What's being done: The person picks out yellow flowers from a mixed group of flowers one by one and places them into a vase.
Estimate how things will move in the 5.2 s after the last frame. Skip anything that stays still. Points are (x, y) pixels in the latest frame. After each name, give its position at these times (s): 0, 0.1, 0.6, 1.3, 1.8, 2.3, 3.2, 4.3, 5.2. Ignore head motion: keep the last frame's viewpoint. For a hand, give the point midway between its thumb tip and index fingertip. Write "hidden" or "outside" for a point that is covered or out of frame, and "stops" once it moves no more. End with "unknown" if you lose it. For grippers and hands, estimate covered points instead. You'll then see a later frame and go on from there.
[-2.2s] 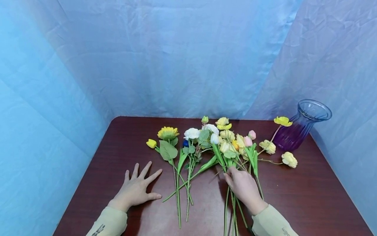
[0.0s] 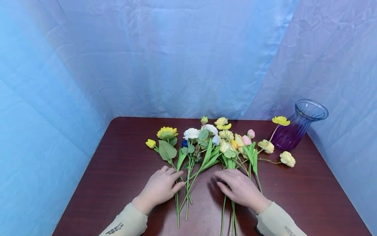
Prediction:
pale blue tulip: (201, 167) (201, 167) (201, 168) (178, 155) (139, 153) (129, 157) (135, 159) (133, 161) (133, 161)
pale yellow tulip: (227, 178) (227, 178) (227, 178) (227, 178) (227, 178) (227, 178) (229, 176) (215, 174) (218, 130)
left hand: (185, 177) (188, 179) (191, 187) (170, 172) (134, 170) (120, 175) (145, 169) (165, 179) unknown
right hand: (216, 178) (219, 177) (230, 183) (249, 176) (244, 181) (229, 187) (230, 181) (214, 180) (221, 132)

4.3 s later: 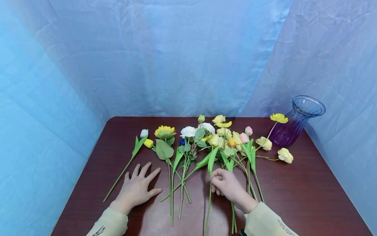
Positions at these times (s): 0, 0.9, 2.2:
pale yellow tulip: (211, 173) (214, 129) (314, 82)
right hand: (211, 179) (217, 131) (314, 82)

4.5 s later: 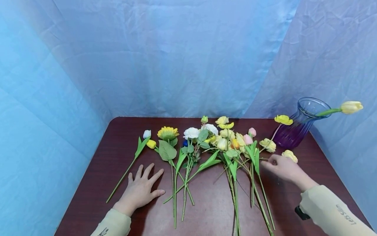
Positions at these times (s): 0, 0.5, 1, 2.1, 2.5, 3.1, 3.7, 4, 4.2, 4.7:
pink tulip: (259, 174) (259, 175) (264, 165) (308, 154) (301, 166) (298, 174) stops
pink tulip: (252, 165) (252, 165) (252, 165) (252, 165) (252, 165) (252, 165) (252, 165) (252, 165) (253, 164) (263, 153)
right hand: (266, 164) (259, 180) (265, 168) (295, 158) (295, 168) (294, 172) (258, 170) (254, 171) (255, 171) (263, 164)

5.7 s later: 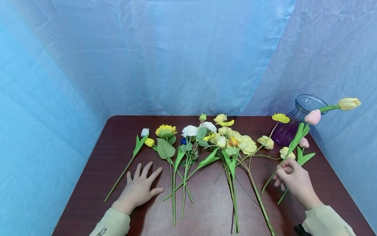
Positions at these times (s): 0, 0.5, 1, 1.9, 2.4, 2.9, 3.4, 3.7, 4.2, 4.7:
pink tulip: (287, 156) (300, 160) (296, 166) stops
yellow poppy branch: (247, 168) (247, 168) (247, 168) (249, 169) (250, 165) (252, 160) (254, 159) (254, 159) (255, 158) (259, 157)
cream tulip: (197, 168) (197, 168) (197, 168) (197, 168) (197, 168) (197, 168) (196, 165) (195, 164) (188, 159) (179, 158)
white flower stem: (188, 157) (188, 157) (188, 157) (188, 157) (188, 157) (188, 157) (188, 157) (186, 156) (181, 155) (178, 156)
right hand: (278, 167) (287, 169) (288, 171) (253, 179) (253, 173) (255, 168) (256, 168) (257, 168) (258, 167) (261, 164)

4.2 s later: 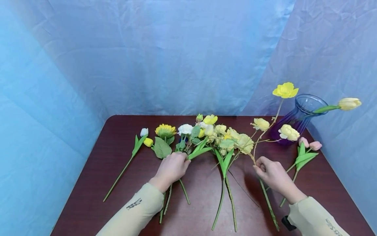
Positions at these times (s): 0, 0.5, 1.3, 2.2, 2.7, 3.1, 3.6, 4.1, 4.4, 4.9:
yellow poppy branch: (254, 159) (258, 157) (264, 153) (258, 134) (254, 130) (246, 130) (244, 131) (243, 131) (241, 131) (243, 129)
cream tulip: (187, 159) (178, 158) (179, 163) stops
left hand: (190, 162) (180, 160) (180, 167) (155, 170) (155, 175) (155, 175) (201, 161) (233, 169) (231, 166) (226, 164)
right hand: (257, 167) (260, 165) (265, 162) (261, 144) (256, 139) (249, 140) (247, 141) stops

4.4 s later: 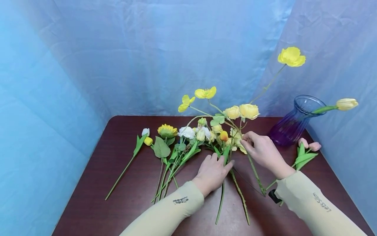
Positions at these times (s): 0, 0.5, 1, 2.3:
yellow poppy branch: (240, 131) (242, 129) (245, 125) (246, 123)
pale yellow rose spray: (226, 146) (224, 144) (217, 139) (210, 137)
orange tulip: (224, 170) (220, 168) (210, 164) (203, 161)
left hand: (231, 165) (226, 163) (218, 160) (210, 156)
right hand: (242, 141) (244, 139) (247, 136) (249, 132)

